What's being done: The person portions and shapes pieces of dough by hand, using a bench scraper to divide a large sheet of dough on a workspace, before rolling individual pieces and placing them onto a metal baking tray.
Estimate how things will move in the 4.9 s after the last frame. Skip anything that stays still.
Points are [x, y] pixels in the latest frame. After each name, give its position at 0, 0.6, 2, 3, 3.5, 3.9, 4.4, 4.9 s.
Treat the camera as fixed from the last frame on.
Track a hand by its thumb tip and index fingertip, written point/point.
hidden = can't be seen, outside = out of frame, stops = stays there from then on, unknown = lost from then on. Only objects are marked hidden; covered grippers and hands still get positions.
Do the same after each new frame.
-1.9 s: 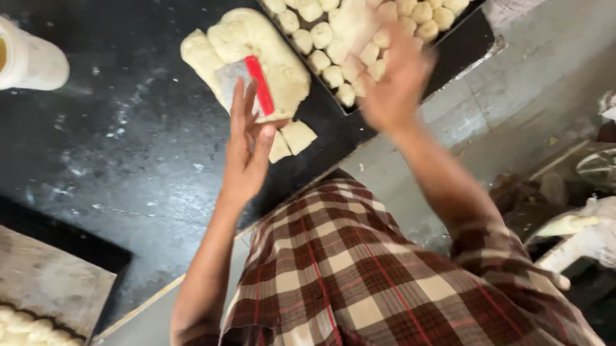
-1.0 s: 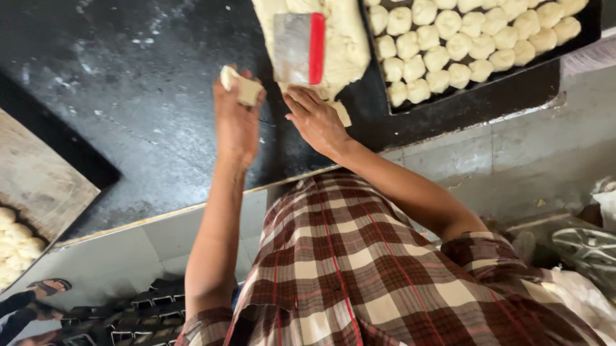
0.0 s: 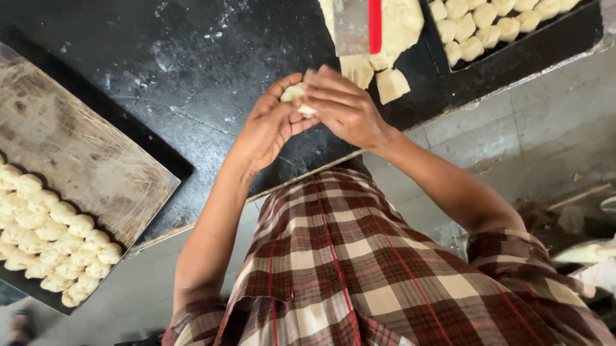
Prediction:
small dough piece: [296, 98] [302, 76] [431, 26] hidden hidden hidden hidden hidden
squarish dough piece: [392, 86] [392, 86] [345, 109] [262, 109] [279, 107] [308, 83] [380, 62] outside
tiny curved dough scrap: [319, 95] [343, 87] stops
oblong dough scrap: hidden hidden hidden [274, 120] [265, 83] stops
left hand: [298, 106]/[305, 76] [310, 92]/[304, 71] [341, 122]/[344, 108] [262, 113]/[255, 107] [278, 108]/[273, 96] [309, 96]/[315, 66] [381, 89]/[373, 13] [295, 96]/[286, 69]
right hand: [312, 111]/[306, 95] [343, 117]/[337, 89] [411, 31]/[410, 15] [276, 130]/[276, 121] [290, 108]/[283, 92] [314, 103]/[307, 93] [393, 85]/[395, 55] outside

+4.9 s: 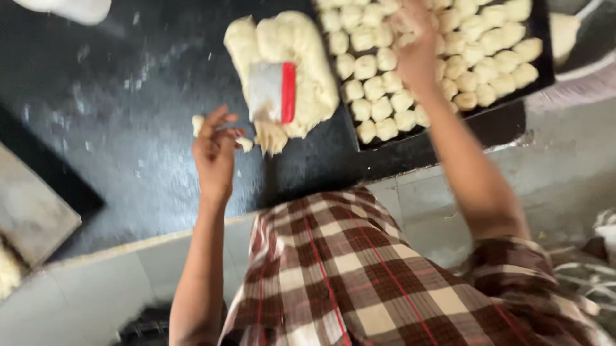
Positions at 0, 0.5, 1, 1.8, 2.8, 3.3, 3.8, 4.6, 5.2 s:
bench scraper with red handle: [272, 92] [254, 66] [232, 53] [232, 53] [232, 53] [237, 68] [217, 84] [286, 110] [349, 93]
long dough strip: hidden hidden hidden [326, 134] [306, 131] [277, 134] [289, 128] [324, 124] [324, 124]
rounded dough piece: hidden hidden hidden hidden hidden hidden hidden [189, 134] [221, 93]
left hand: [232, 129]/[226, 103] [177, 153]/[172, 141] [194, 151]/[210, 139] [300, 147]/[310, 129] [219, 154]/[219, 139] [195, 168]/[186, 146] [197, 166]/[193, 157] [196, 137]/[184, 123] [211, 96]/[222, 90]
right hand: [389, 18]/outside [249, 60]/[260, 63] unknown

